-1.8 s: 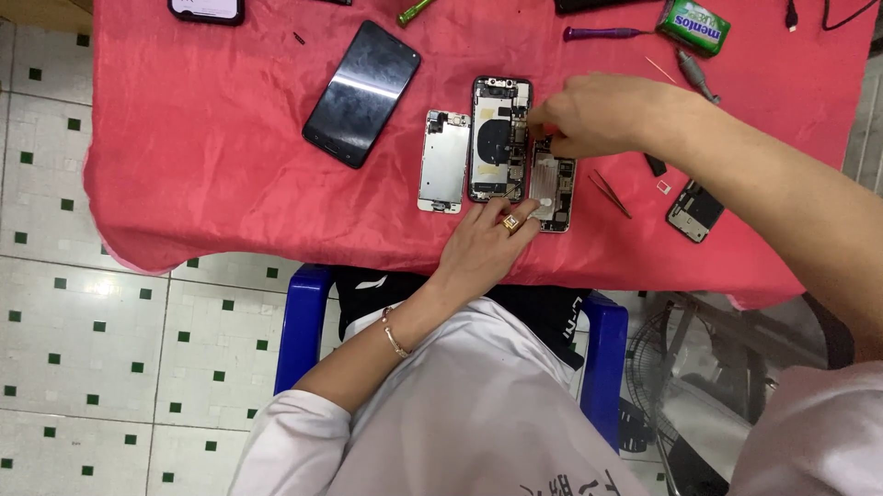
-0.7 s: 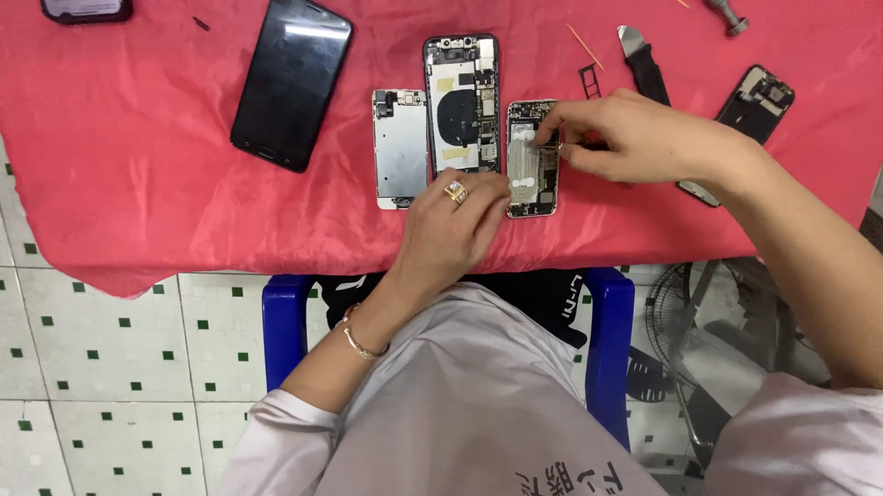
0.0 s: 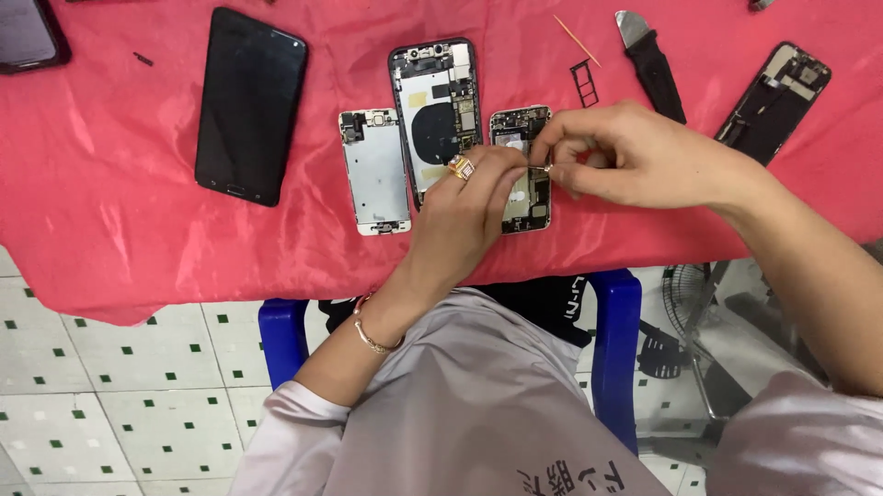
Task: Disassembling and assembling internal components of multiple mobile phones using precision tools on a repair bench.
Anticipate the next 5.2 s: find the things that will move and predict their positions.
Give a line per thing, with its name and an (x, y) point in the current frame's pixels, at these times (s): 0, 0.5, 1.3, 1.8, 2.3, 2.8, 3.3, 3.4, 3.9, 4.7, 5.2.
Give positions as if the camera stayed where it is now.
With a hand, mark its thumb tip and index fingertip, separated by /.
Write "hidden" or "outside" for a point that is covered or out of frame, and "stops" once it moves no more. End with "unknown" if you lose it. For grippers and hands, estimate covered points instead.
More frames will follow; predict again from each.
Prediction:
black precision screwdriver: (582, 165) (625, 160) (600, 258) (601, 266) (608, 266) (610, 258) (613, 226) (613, 221) (618, 180) (546, 123) (538, 120)
left hand: (516, 170)/(524, 161) (517, 162)/(524, 156) (507, 244)/(513, 239) (507, 250)/(513, 246) (510, 253)/(519, 253) (519, 249)/(525, 245) (519, 220)/(523, 211) (520, 211)/(525, 203) (499, 205)/(492, 174) (544, 197)/(505, 115) (535, 190)/(498, 111)
right hand: (559, 172)/(539, 175) (600, 167)/(587, 154) (572, 274)/(560, 243) (578, 283)/(563, 254) (584, 278)/(562, 254) (597, 270)/(587, 250) (586, 245)/(581, 216) (586, 233)/(583, 208) (590, 189)/(586, 168) (534, 127)/(530, 102) (526, 124)/(523, 101)

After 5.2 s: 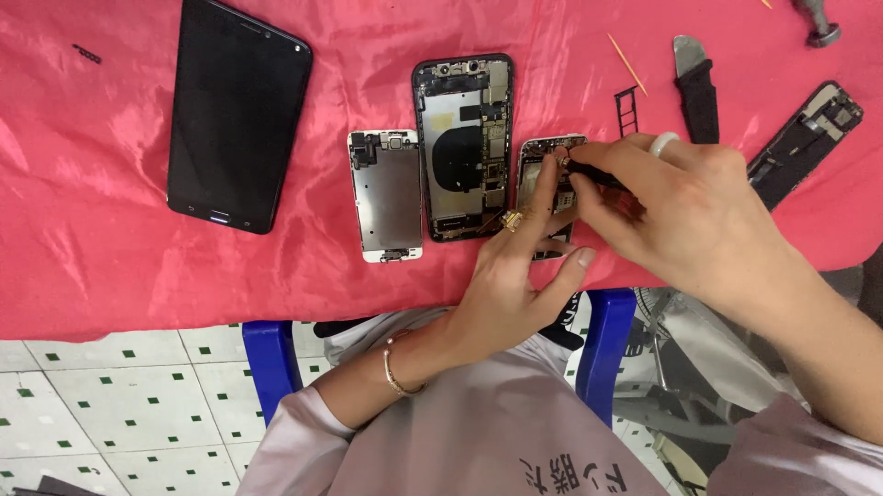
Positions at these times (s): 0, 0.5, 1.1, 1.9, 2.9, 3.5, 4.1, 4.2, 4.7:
black precision screwdriver: (596, 174) (595, 172) (593, 172) (581, 173) hidden hidden hidden hidden (546, 176)
left hand: (586, 254)/(551, 159) (586, 250)/(550, 156) (585, 247)/(548, 156) (576, 248)/(540, 159) (568, 250)/(531, 167) (564, 251)/(526, 166) stops
right hand: (580, 176)/(580, 149) (580, 174)/(581, 146) (576, 177)/(571, 147) (569, 178)/(557, 151) (556, 189)/(548, 165) (551, 197)/(547, 156) (545, 192)/(548, 160) stops

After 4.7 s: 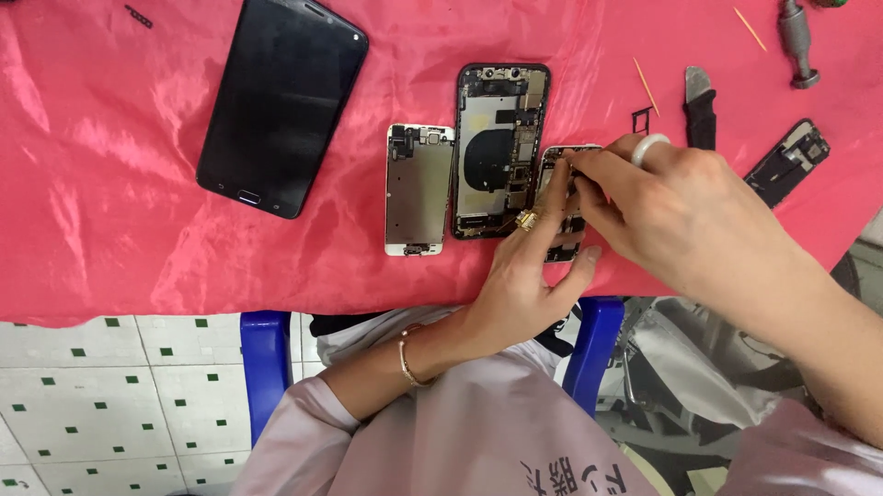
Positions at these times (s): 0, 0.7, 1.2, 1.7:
right hand: (585, 186)/(582, 159) (589, 183)/(594, 165) (585, 186)/(607, 185) (577, 182)/(611, 188)

